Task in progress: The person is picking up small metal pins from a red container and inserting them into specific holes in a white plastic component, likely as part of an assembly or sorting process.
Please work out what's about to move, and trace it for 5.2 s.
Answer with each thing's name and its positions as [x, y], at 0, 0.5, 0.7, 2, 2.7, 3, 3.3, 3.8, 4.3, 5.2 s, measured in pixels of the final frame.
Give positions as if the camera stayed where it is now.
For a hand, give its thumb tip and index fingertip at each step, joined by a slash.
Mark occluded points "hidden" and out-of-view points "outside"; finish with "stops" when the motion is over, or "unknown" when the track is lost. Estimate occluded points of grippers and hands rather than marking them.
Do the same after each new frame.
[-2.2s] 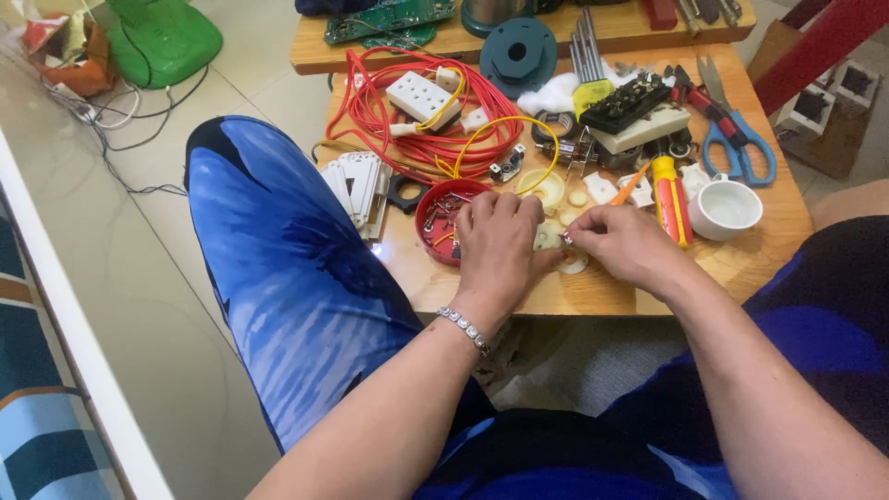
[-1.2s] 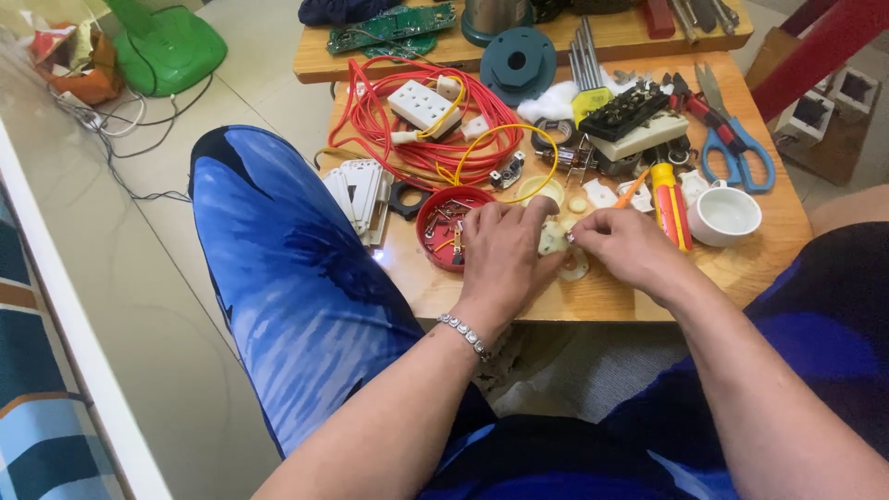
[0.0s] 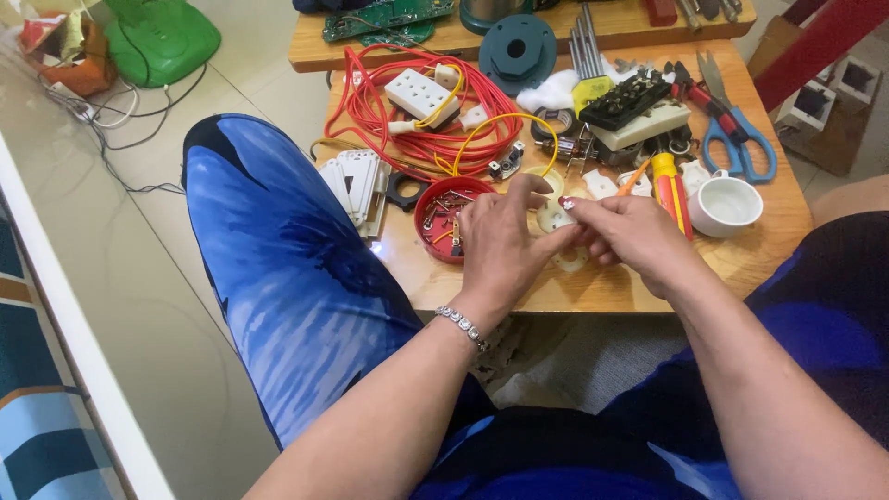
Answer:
white plastic gear carrier disc with metal pins: [554, 217] [556, 218] [562, 222] [562, 223] [557, 223] [557, 231] [556, 236] stops
small cream plastic gear: [569, 214] [569, 214] [569, 214] [569, 214] [569, 214] [569, 214] [569, 214] [578, 207] [553, 224] [552, 226]
left hand: [578, 231]/[545, 194] [579, 230]/[555, 197] [556, 204]/[555, 196] [548, 203]/[548, 197] [532, 197]/[546, 197] [535, 200]/[548, 207] [534, 202]/[549, 213] [525, 199]/[548, 210] [519, 195]/[550, 212] [516, 192]/[548, 212]
right hand: [569, 204]/[577, 235] [569, 206]/[574, 232] [573, 205]/[577, 232] [572, 209]/[580, 229] [574, 203]/[579, 234] [616, 198]/[618, 196] [585, 210]/[586, 203] [582, 210]/[588, 203] [563, 219]/[567, 216] [558, 220]/[565, 216]

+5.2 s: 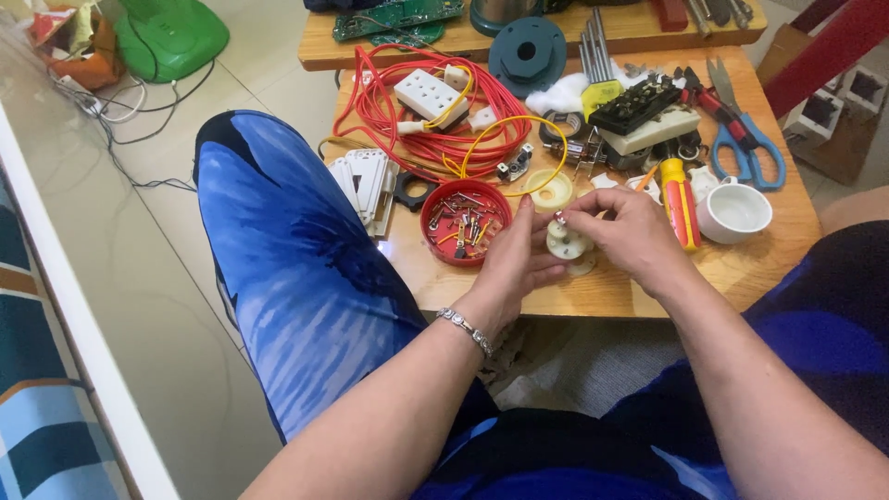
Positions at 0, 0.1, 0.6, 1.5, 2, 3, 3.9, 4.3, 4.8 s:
small cream plastic gear: [585, 193] [585, 193] [585, 193] [585, 199] [567, 221] [565, 225] [559, 224] [556, 219] [554, 214]
left hand: [521, 194]/[552, 215] [522, 195]/[555, 214] [536, 210]/[551, 213] [539, 205]/[552, 211] [526, 196]/[552, 210] [519, 196]/[552, 211] [517, 192]/[553, 206] [540, 212]/[545, 205] [540, 196]/[541, 204]
right hand: [563, 223]/[570, 219] [566, 220]/[572, 216] [603, 206]/[603, 206] [583, 208]/[594, 196] [567, 232]/[574, 214] [569, 232]/[580, 218] [574, 235]/[569, 216] [596, 217]/[595, 211] [594, 248]/[590, 231]

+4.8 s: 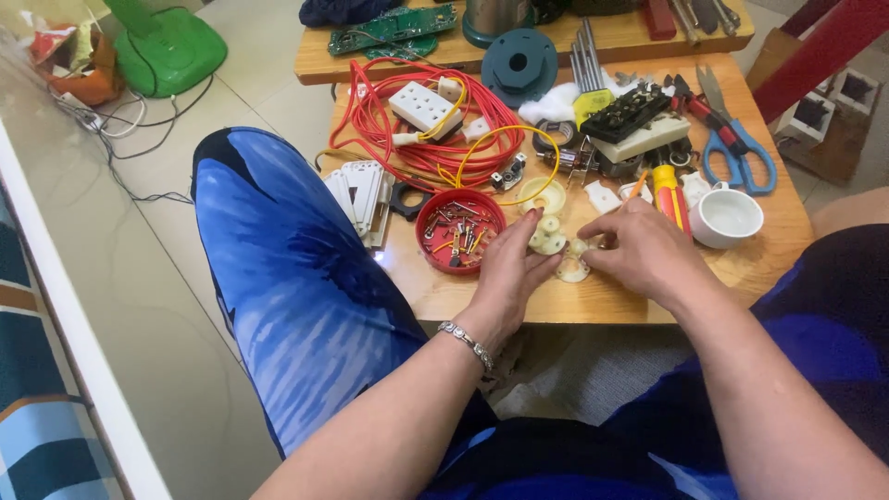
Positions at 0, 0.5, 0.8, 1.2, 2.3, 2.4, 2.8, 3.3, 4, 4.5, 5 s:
small cream plastic gear: [536, 237] [535, 235] [535, 239] [535, 240] [534, 235] [534, 236] [534, 237] [540, 243] [542, 249] stops
small cream plastic gear: [549, 224] [549, 223] [549, 226] [549, 227] [549, 224] [549, 225] [550, 224] [558, 233] [560, 242] stops
small cream plastic gear: [578, 247] [569, 236] [560, 243] [559, 244] [560, 243] [560, 244] hidden hidden hidden [564, 261] [564, 261]
flat cream plastic ring plate: [572, 268] [572, 268] [572, 268] [572, 268] [572, 268] [572, 268] [572, 266] [585, 237] [583, 240] [575, 236] [574, 224]
left hand: [535, 206]/[536, 213] [526, 201]/[540, 212] [522, 200]/[539, 212] [521, 202]/[539, 211] [558, 238]/[537, 210] [558, 239]/[538, 211] [560, 240]/[538, 211] [565, 249]/[540, 213] [562, 257]/[534, 221] [534, 227]/[536, 225] [523, 217]/[545, 225]
right hand: [589, 256]/[585, 240] [580, 248]/[581, 230] [566, 261]/[570, 237] [567, 261]/[568, 237] [582, 250]/[584, 245] [580, 258]/[577, 245] [585, 254]/[581, 248] [606, 232]/[602, 216] [600, 236]/[593, 225] [594, 233]/[594, 227] [593, 224]/[590, 207]

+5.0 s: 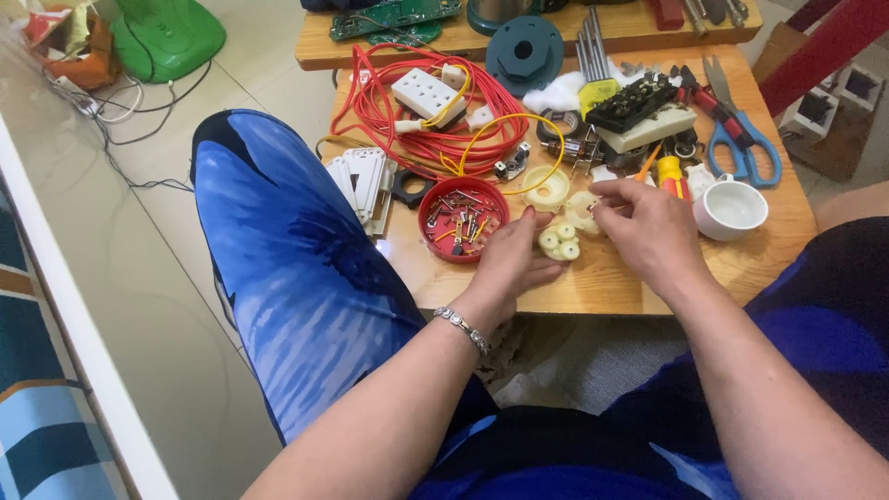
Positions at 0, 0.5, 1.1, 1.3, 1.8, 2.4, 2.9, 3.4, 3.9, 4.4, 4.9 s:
flat cream plastic ring plate: [581, 211] [565, 225] [570, 222] [567, 230] stops
left hand: [527, 205]/[549, 213] [538, 223]/[546, 210] [537, 222]/[546, 208] [540, 220]/[546, 211] [535, 222]/[544, 211] [533, 225]/[543, 211] [533, 223]/[543, 211] [544, 215]/[541, 212] stops
right hand: [599, 213]/[596, 195] [576, 233]/[569, 218] [567, 235]/[581, 182] [561, 247]/[569, 188] [557, 256]/[562, 189] [565, 258]/[562, 193] [570, 260]/[559, 203] [565, 259]/[558, 203] [590, 215]/[589, 210] [577, 226]/[573, 236] [579, 227]/[573, 233]

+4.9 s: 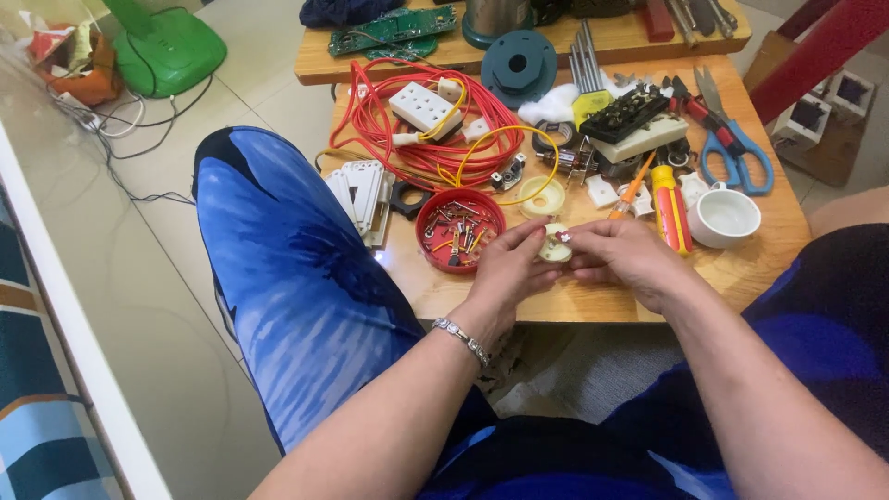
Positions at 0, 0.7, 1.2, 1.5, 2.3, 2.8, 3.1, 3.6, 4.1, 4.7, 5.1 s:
left hand: [538, 229]/[541, 217] [537, 231]/[540, 218] [546, 234]/[538, 219] [552, 236]/[541, 214] [560, 241]/[550, 215] [556, 231]/[544, 218] [559, 234]/[545, 215] [562, 239]/[549, 213] [562, 236]/[547, 214] [557, 233]/[546, 214] [551, 223]/[543, 215]
right hand: [572, 237]/[566, 243] [562, 240]/[559, 240] [568, 237]/[565, 238] [567, 236]/[567, 235] [569, 233]/[569, 240] [568, 221]/[571, 234] [570, 217]/[572, 228] [566, 223]/[570, 230] [568, 222]/[574, 230] [567, 229]/[571, 231] [565, 234]/[566, 235]

